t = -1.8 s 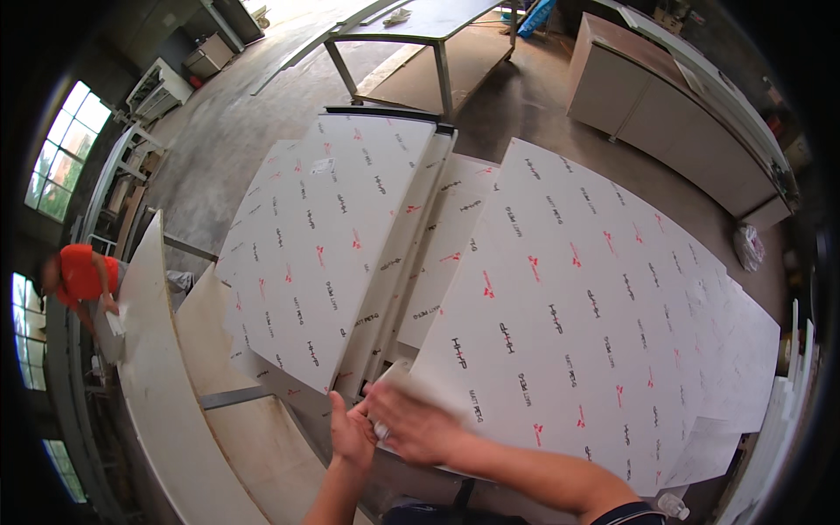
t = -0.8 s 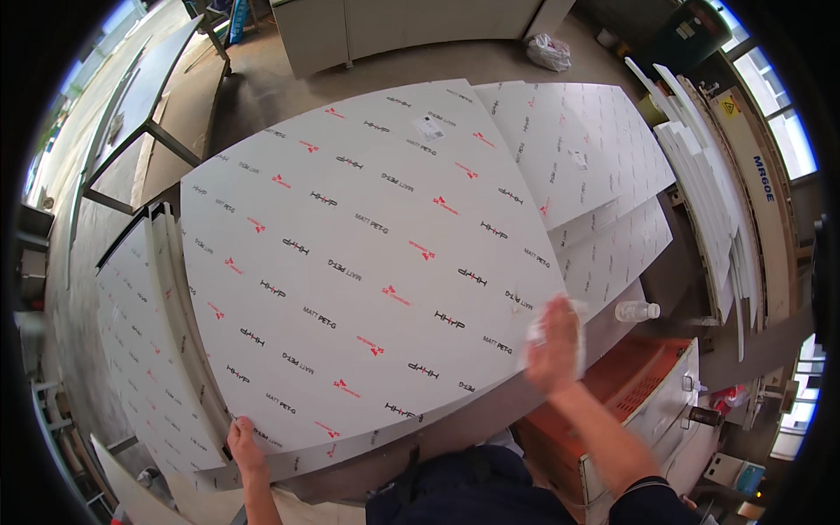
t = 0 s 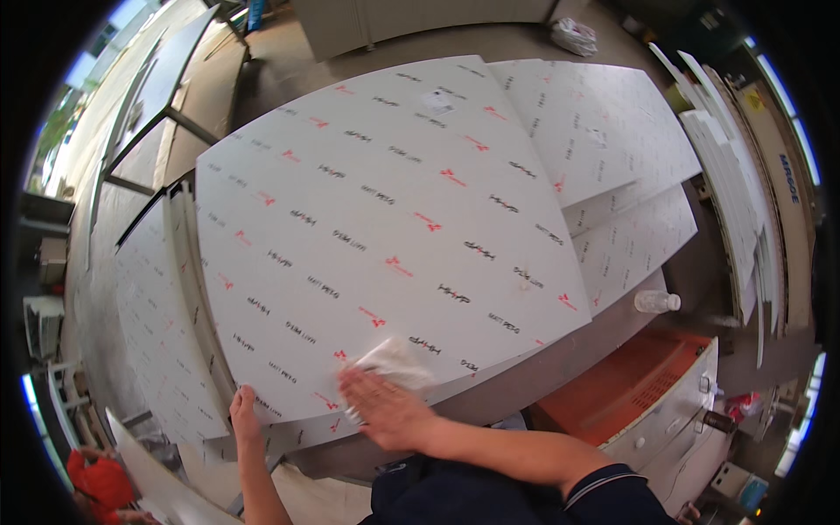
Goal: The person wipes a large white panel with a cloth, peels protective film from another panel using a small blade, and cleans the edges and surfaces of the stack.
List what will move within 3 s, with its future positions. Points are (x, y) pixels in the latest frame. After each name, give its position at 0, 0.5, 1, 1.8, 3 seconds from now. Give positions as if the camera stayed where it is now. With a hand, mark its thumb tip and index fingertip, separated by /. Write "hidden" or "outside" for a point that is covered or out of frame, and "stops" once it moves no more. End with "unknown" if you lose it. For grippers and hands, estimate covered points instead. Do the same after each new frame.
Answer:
white wiping cloth: (390, 371) (313, 377) (553, 308) (473, 281) (381, 248)
large white panel with printed film on one side: (381, 236) (358, 243) (364, 234) (350, 224) (350, 224)
left hand: (243, 385)/(255, 385) (243, 379)/(274, 369) (258, 370)/(265, 361) (263, 278)/(230, 268) (264, 285)/(230, 273)
right hand: (368, 422)/(355, 380) (291, 433)/(274, 387) (530, 293)/(538, 255) (452, 314)/(453, 277) (308, 256)/(300, 246)

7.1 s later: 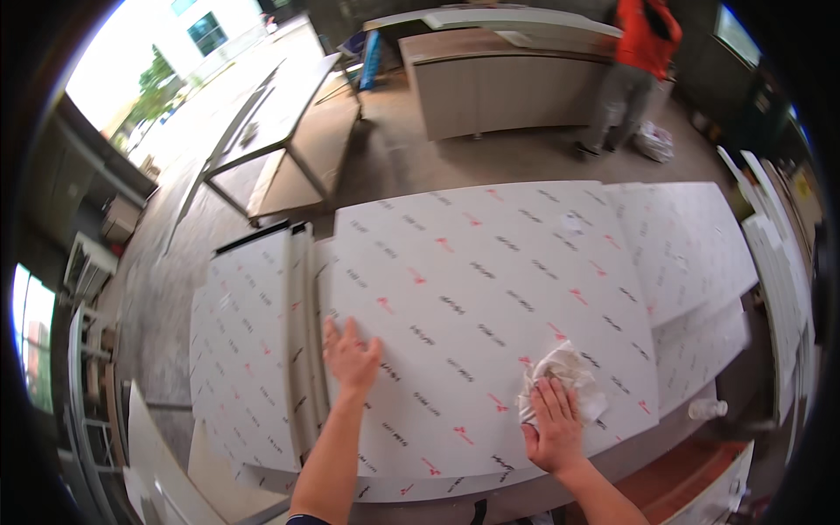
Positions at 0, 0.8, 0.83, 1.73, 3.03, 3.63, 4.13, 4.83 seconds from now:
white wiping cloth: (562, 383) (414, 335) (422, 339) (398, 361) (576, 374) (593, 202) (642, 413) (641, 383)
left hand: (377, 342)/(353, 321) (367, 360)/(346, 339) (368, 360)/(346, 339) (342, 342)/(344, 354) (323, 345)/(327, 361) (312, 340)/(318, 361) (313, 332)/(318, 351) (303, 331)/(309, 341)
right hand: (530, 429)/(538, 395) (401, 388)/(392, 359) (406, 390)/(396, 362) (382, 410)/(370, 371) (546, 416)/(549, 374) (573, 208)/(579, 184) (623, 440)/(636, 404) (618, 402)/(636, 365)

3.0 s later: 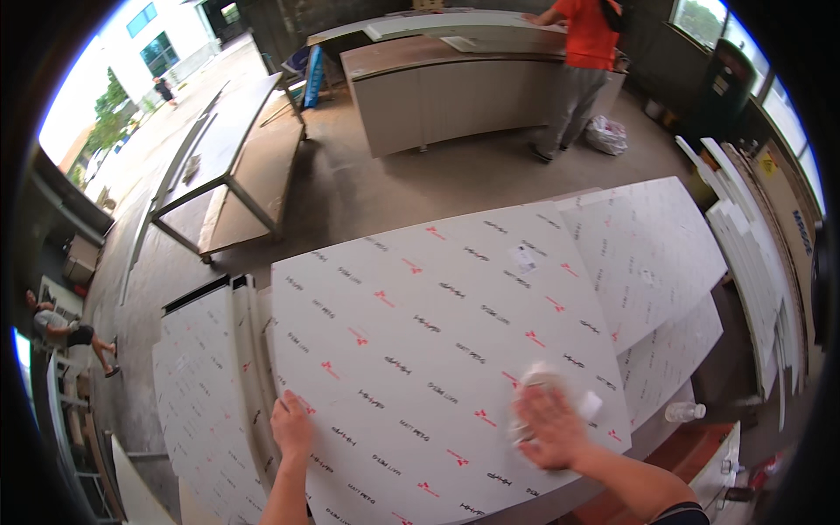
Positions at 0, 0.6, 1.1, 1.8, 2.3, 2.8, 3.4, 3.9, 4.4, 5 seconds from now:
white wiping cloth: (549, 399) (555, 214) (621, 426) (618, 399) (587, 422) (646, 476) (690, 402) (697, 404) (687, 402) (637, 415)
left hand: (286, 393)/(294, 406) (275, 388)/(284, 407) (274, 381)/(283, 397) (264, 380)/(273, 386) (271, 380)/(277, 388) (277, 375)/(277, 378) (309, 498)/(278, 488) (366, 520)/(338, 513) (380, 503)/(357, 493) (368, 418)/(358, 400)
right hand: (522, 443)/(520, 402) (533, 223)/(539, 196) (604, 454)/(614, 419) (595, 419)/(611, 382) (572, 461)/(572, 442) (661, 468)/(658, 472) (687, 406)/(692, 401) (701, 399)/(691, 396) (685, 404)/(691, 396) (638, 407)/(644, 388)

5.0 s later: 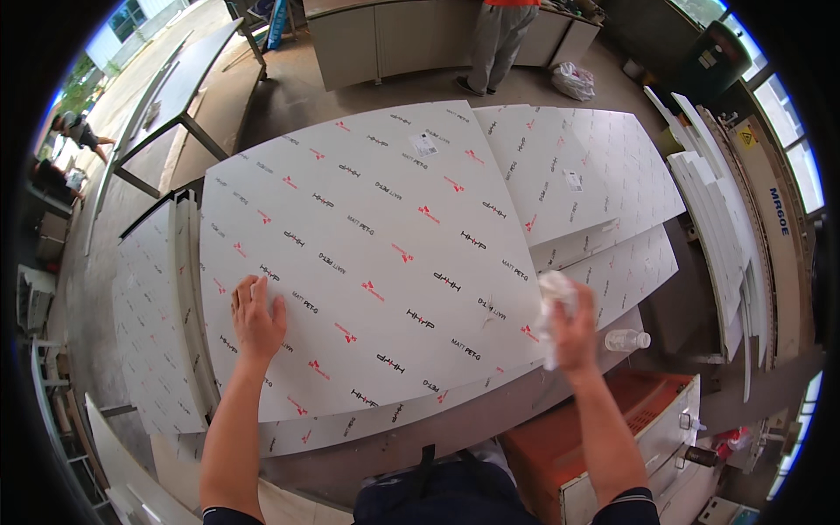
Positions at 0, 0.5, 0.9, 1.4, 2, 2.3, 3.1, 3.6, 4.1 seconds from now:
white wiping cloth: (555, 312) (514, 317) (517, 296) (497, 358) (522, 302) stops
left hand: (275, 300)/(265, 280) (281, 297)/(272, 280) (282, 296)/(273, 278) (273, 299)/(267, 281) (320, 312)/(318, 296) (479, 332)/(481, 317) (432, 282)/(420, 295) (479, 306)/(466, 316) (319, 257)/(306, 271)
right hand: (555, 303)/(562, 283) (498, 323)/(497, 314) (505, 317)/(499, 305) (489, 367)/(482, 358) (520, 312)/(519, 298) stops

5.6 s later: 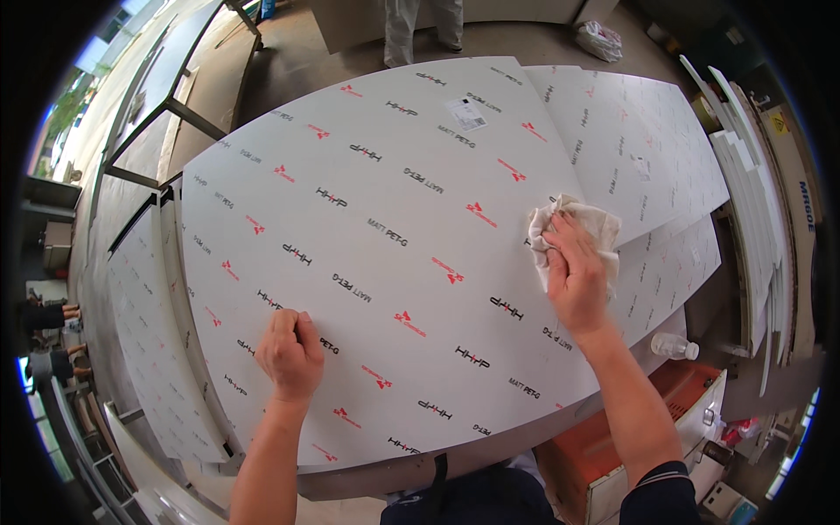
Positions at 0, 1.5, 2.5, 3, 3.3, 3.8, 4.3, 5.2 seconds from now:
white wiping cloth: (574, 239) (528, 269) (542, 260) (440, 255) (366, 355) (409, 416) (589, 340) hidden
large white panel with printed film on one side: (394, 249) (394, 249) (394, 249) (394, 249) (394, 249) (387, 225) (389, 230) (708, 135)
left hand: (302, 315)/(299, 328) (427, 255)/(434, 248) (432, 270)/(445, 262) (293, 344)/(285, 334) (269, 407)/(250, 403) (250, 397)/(266, 398) (251, 385)/(260, 410) (652, 314)/(598, 274)
right hand: (554, 249)/(548, 241) (514, 309)/(505, 297) (526, 308)/(517, 288) (431, 284)/(414, 230) (368, 370)/(343, 327) (389, 426)/(382, 389) (588, 331)/(604, 308) unknown

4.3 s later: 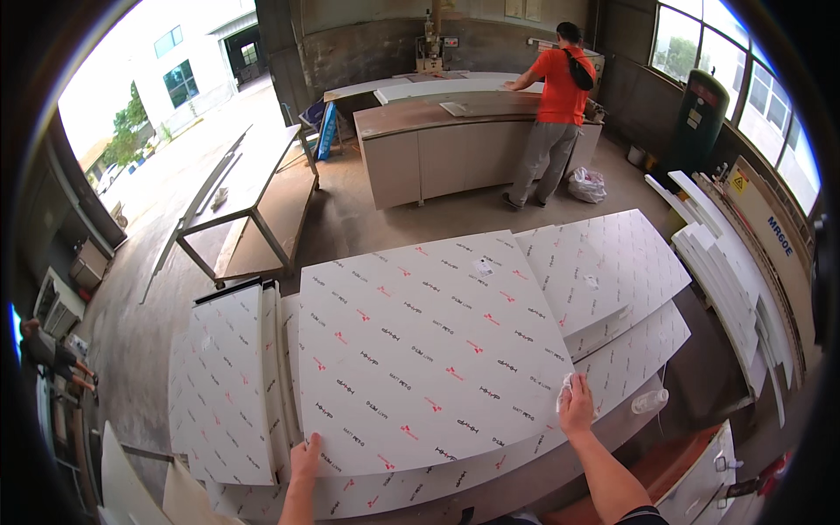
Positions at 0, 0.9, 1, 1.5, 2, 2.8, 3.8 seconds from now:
white wiping cloth: (567, 394) hidden hidden hidden hidden (606, 350) (606, 350)
large white panel with printed film on one side: (427, 348) (627, 241) (621, 259) (577, 320) (461, 363) (449, 372) (468, 363)
small metal blade: hidden hidden hidden hidden hidden (591, 449) (635, 408)
left hand: (316, 433)/(316, 457) (586, 346)/(556, 339) (533, 367)/(515, 384) (453, 380)/(464, 398) (327, 434)/(340, 444) (323, 484)/(330, 492) (412, 383)/(403, 366)
right hand: (567, 391)/(577, 375) (726, 274)/(706, 256) (743, 276)/(726, 260) (726, 319)/(709, 317) (601, 356)/(591, 363) (621, 373)/(624, 369) (623, 429)/(629, 416)

